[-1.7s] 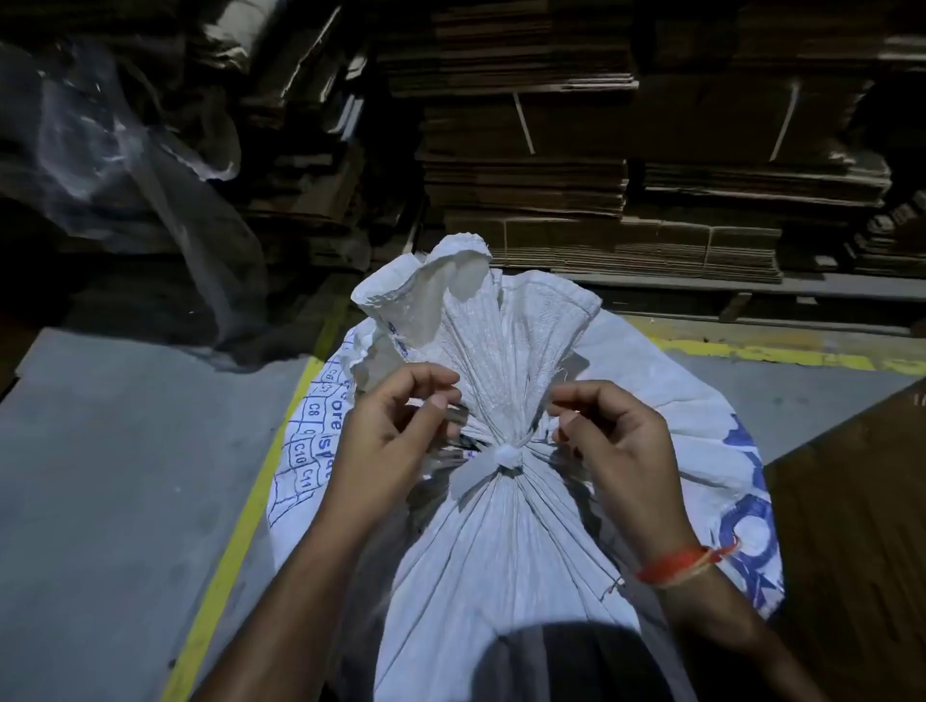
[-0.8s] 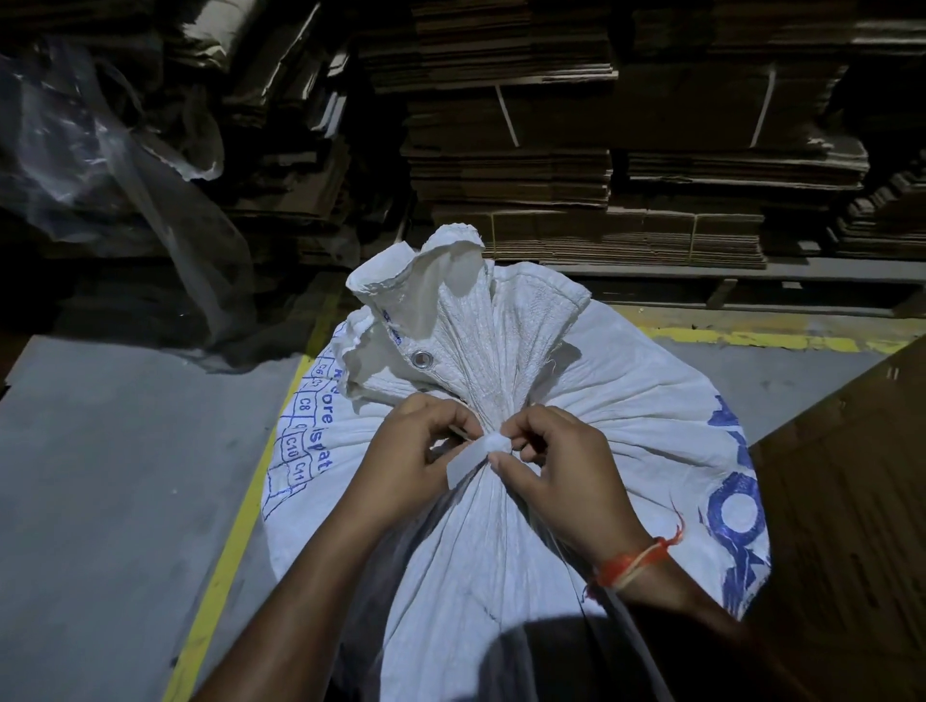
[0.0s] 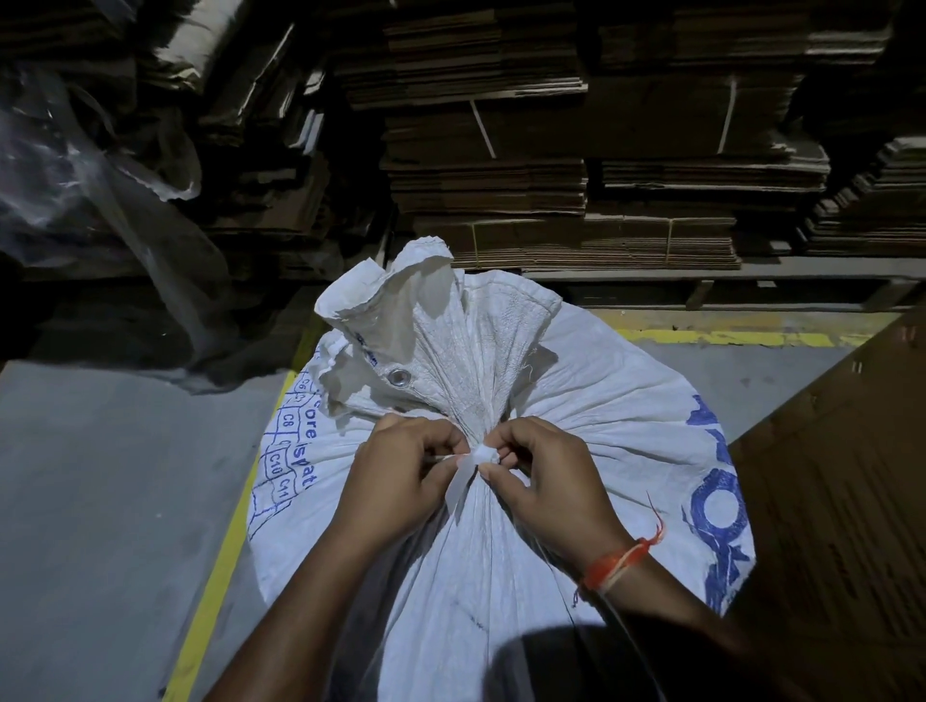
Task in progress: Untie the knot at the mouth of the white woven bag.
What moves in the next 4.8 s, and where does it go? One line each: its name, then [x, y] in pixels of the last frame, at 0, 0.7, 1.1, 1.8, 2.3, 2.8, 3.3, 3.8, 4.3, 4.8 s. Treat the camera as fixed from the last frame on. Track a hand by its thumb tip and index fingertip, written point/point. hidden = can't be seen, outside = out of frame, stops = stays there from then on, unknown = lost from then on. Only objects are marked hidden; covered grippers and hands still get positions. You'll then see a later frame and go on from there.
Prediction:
left hand: [461, 456]/[462, 457] [467, 459]/[465, 465] [465, 459]/[465, 464] [449, 460]/[453, 465] [455, 465]/[459, 468] [459, 465]/[464, 469] [451, 467]/[451, 463] [455, 469]/[453, 468] [459, 467]/[460, 469] [461, 470]/[463, 477]

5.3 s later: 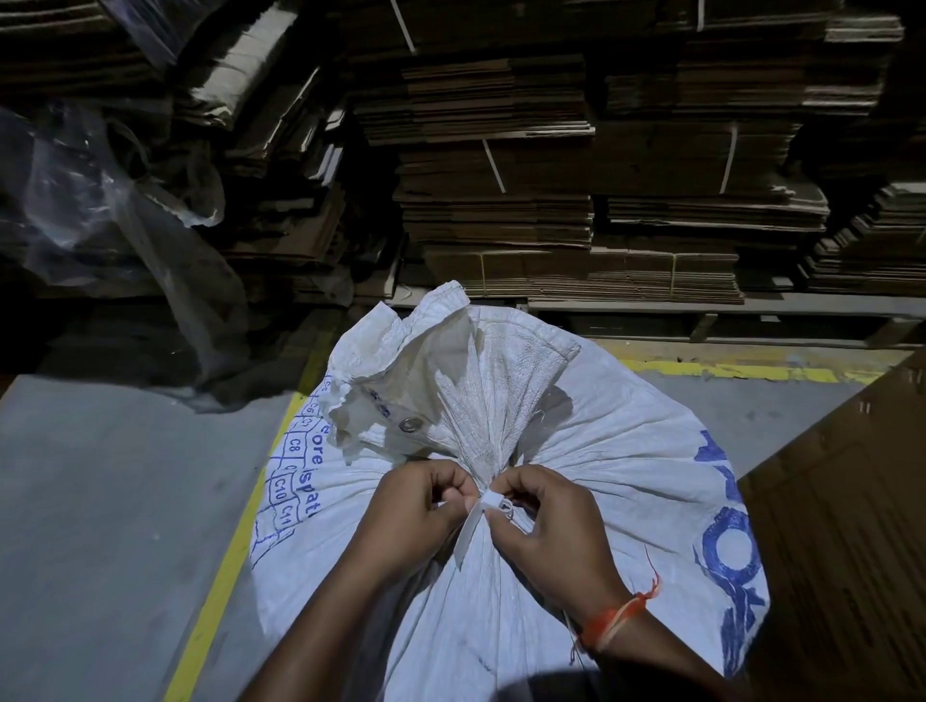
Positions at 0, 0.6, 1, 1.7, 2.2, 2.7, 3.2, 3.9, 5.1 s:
left hand: [467, 505]/[474, 512] [457, 499]/[462, 498] [464, 499]/[465, 500] [465, 502]/[471, 497] [466, 502]/[473, 501] [453, 498]/[458, 501] stops

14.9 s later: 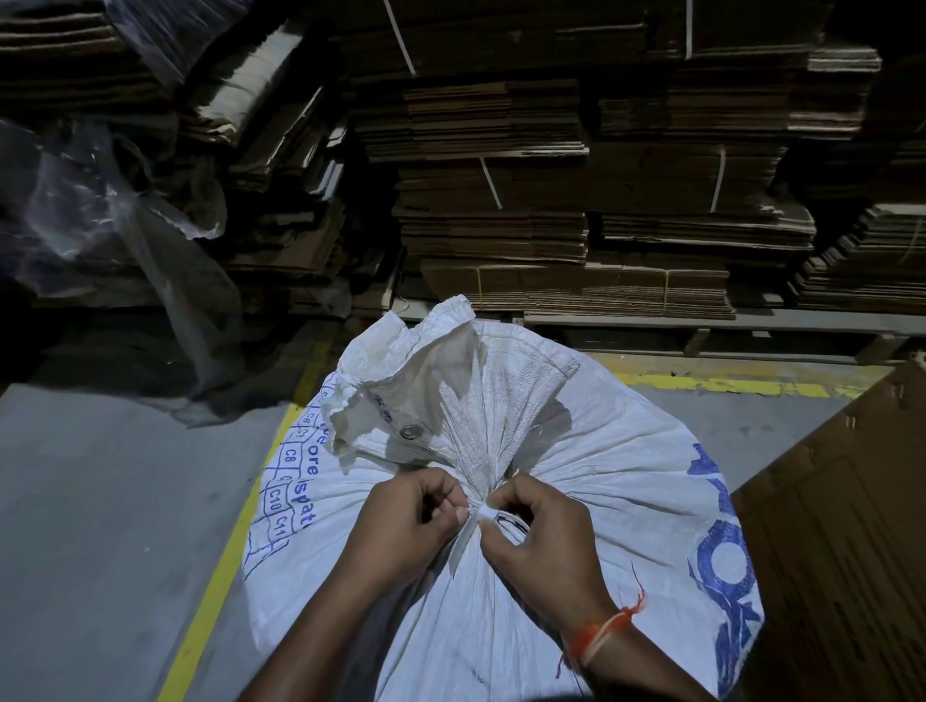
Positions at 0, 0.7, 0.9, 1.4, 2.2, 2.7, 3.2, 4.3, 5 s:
left hand: [457, 511]/[462, 518] [475, 530]/[465, 510] [468, 525]/[464, 509] [485, 514]/[472, 510] [481, 526]/[473, 526] [481, 535]/[473, 536] [475, 524]/[463, 528] stops
right hand: [484, 524]/[491, 518] [504, 543]/[514, 546] [529, 553]/[528, 556] [535, 527]/[537, 517] [512, 525]/[519, 537] [500, 533]/[509, 544] [510, 533]/[519, 544] [505, 539]/[512, 543] [503, 535]/[509, 541]

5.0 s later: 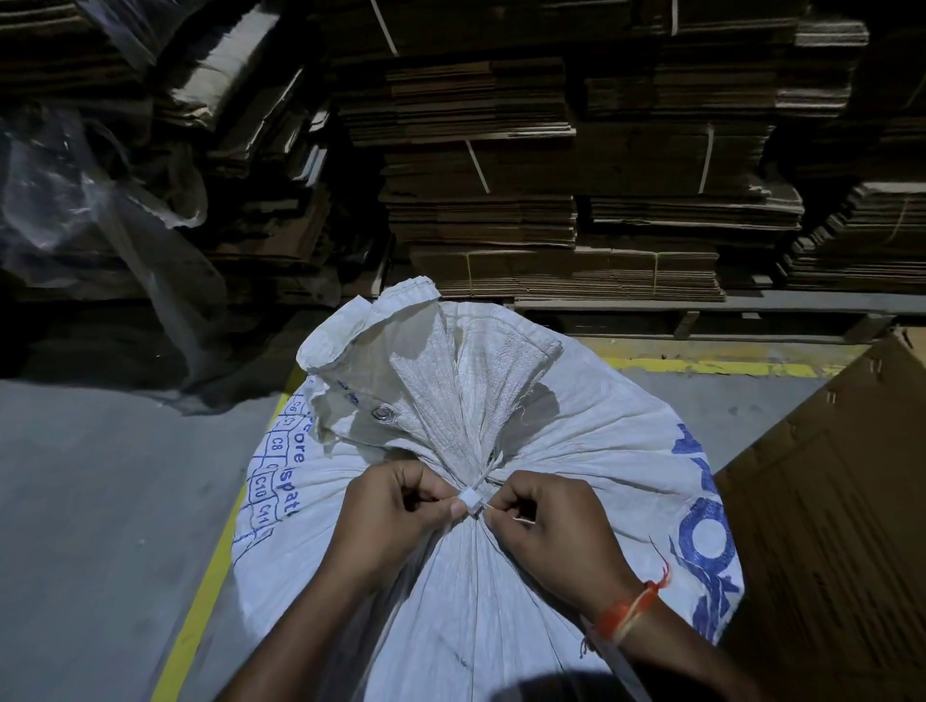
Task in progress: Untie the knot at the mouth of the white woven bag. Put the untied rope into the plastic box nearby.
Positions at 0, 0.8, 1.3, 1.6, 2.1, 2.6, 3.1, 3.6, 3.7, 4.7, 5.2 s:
white plastic tie cord: [470, 499] [466, 495] [465, 499] [498, 499] [542, 488] [644, 541] [733, 534] [909, 502] outside outside outside
left hand: [462, 509]/[450, 514] [442, 484]/[454, 483] [446, 496]/[446, 499] [425, 483]/[410, 505] [410, 503]/[418, 476] [574, 488]/[603, 464] [649, 485]/[649, 482] [860, 546]/[858, 539] outside outside outside
right hand: [487, 515]/[494, 521] [472, 495]/[487, 488] [468, 506]/[474, 483] [507, 499]/[497, 489] [546, 511]/[546, 495] [683, 578]/[692, 598] [783, 613]/[784, 605] outside outside outside outside

